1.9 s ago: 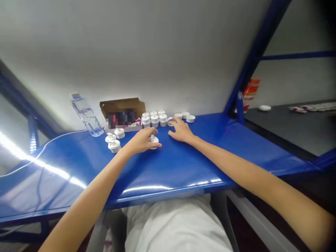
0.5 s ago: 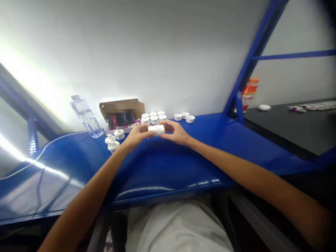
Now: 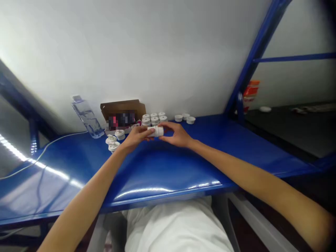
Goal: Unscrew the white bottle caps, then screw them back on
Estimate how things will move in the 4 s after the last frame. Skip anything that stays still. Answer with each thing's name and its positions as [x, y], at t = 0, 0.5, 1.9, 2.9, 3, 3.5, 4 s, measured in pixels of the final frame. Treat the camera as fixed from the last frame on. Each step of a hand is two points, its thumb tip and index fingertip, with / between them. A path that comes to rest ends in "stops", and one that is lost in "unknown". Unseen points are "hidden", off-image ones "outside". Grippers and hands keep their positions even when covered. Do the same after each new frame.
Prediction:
left hand: [156, 131]/[156, 133] [153, 126]/[154, 133] [160, 140]/[158, 128] [157, 131]/[156, 128] [156, 129]/[156, 130] [162, 137]/[157, 129] [162, 137]/[157, 131]
right hand: [160, 138]/[157, 127] [160, 136]/[154, 127] [162, 123]/[159, 133] [162, 128]/[161, 124] [161, 132]/[160, 125] [162, 122]/[163, 135] [161, 129]/[161, 132]

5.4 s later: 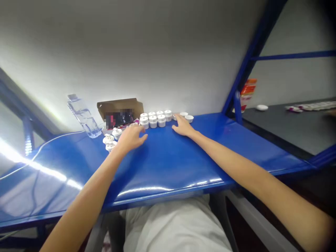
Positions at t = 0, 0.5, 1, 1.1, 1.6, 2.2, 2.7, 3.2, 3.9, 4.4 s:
white plastic bottle base: [117, 133] [129, 136] [152, 141] [152, 141] [154, 139] [151, 130] stops
white round cap: [176, 117] [172, 123] [157, 134] [157, 134] [157, 133] [159, 129] [160, 132] stops
left hand: [148, 135]/[146, 134] [132, 136]/[130, 132] [158, 147]/[157, 133] [159, 147]/[158, 133] [161, 145]/[155, 132] [155, 132]/[157, 132] [158, 137]/[158, 129] [158, 134]/[156, 130] [158, 137]/[158, 131] [158, 136]/[156, 131]
right hand: [173, 126]/[173, 115] [171, 128]/[168, 121] [156, 126]/[155, 129] [156, 128]/[155, 130] [156, 139]/[155, 131] [160, 137]/[158, 125] [159, 123]/[160, 136] [158, 129]/[158, 130] [158, 128]/[159, 128] [160, 132]/[159, 132]

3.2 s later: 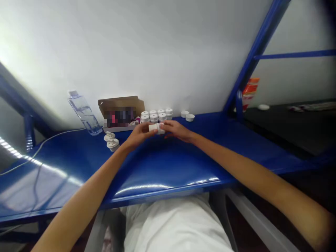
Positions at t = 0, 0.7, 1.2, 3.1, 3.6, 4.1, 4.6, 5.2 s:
white plastic bottle base: [153, 128] [154, 129] [153, 129] [171, 121] stops
white round cap: [161, 128] [163, 130] [161, 129] [171, 115] stops
white plastic bottle base: [109, 137] [109, 137] [109, 137] [110, 138] [156, 139] [159, 140] [153, 129] [153, 127]
white round cap: [190, 118] [190, 118] [190, 118] [187, 117] [163, 138] [160, 134] [161, 126] [160, 125]
left hand: [159, 131]/[157, 128] [160, 135]/[159, 129] [159, 134]/[157, 129] [123, 137]/[119, 131] [162, 146]/[162, 135] [164, 147]/[162, 133] [155, 128]/[154, 127] [156, 126]/[156, 126]
right hand: [159, 127]/[159, 128] [160, 126]/[160, 126] [161, 130]/[161, 130] [185, 121]/[186, 117] [160, 130]/[159, 130] [157, 141]/[157, 134] [162, 134]/[158, 123] [158, 130]/[158, 122]

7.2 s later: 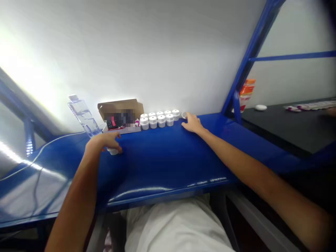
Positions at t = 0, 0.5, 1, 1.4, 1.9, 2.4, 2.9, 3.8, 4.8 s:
white plastic bottle base: [113, 149] [153, 142] [157, 143] [156, 143] [156, 145] [154, 139] [151, 132] stops
white round cap: [185, 115] [167, 128] [162, 132] [158, 136] [153, 140] [154, 134] [157, 129] stops
left hand: [121, 151]/[119, 137] [158, 148]/[156, 137] [163, 148]/[161, 141] [163, 147]/[160, 142] [164, 149]/[161, 144] [161, 145]/[158, 136] [159, 135]/[158, 130] [158, 131]/[156, 133] [152, 124]/[156, 134]
right hand: [183, 124]/[184, 114] [165, 124]/[166, 122] [169, 247]/outside [176, 229]/[159, 228] [157, 132]/[152, 133] [157, 139]/[154, 133] [160, 129]/[158, 125] [159, 127]/[158, 127] [156, 138]/[156, 128]

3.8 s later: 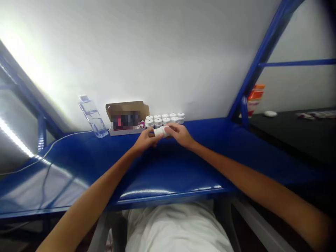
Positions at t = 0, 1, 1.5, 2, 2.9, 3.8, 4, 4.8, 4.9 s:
white plastic bottle base: [158, 132] [157, 132] [159, 133] [156, 132] [157, 134] [160, 134] [159, 134] [183, 125] [183, 125]
white round cap: [165, 131] [164, 133] [166, 133] [164, 132] [164, 133] [169, 134] [166, 132] [184, 119] [184, 119]
left hand: [164, 133]/[161, 135] [158, 125]/[161, 135] [161, 127]/[159, 132] [159, 126]/[159, 131] [160, 129]/[160, 133] [168, 142]/[164, 132] [162, 128]/[162, 131] [166, 149]/[165, 146] [166, 149]/[165, 146]
right hand: [165, 129]/[164, 129] [161, 140]/[161, 130] [164, 128]/[163, 135] [162, 135]/[163, 130] [160, 137]/[162, 130] [167, 124]/[166, 136] [164, 129]/[166, 132] [185, 124]/[189, 120] [187, 124]/[190, 121]

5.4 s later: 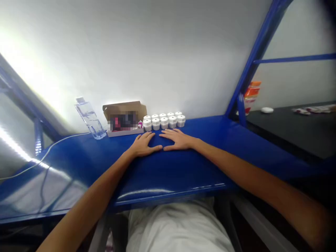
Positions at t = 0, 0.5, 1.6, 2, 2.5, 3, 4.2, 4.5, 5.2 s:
white plastic bottle base: [181, 124] [181, 124] [181, 124] [181, 124] [179, 124] [183, 131] [153, 137] [150, 134] [150, 137]
white round cap: [181, 118] [181, 118] [181, 118] [181, 118] [180, 119] [184, 124] [160, 136] [183, 122] [187, 119]

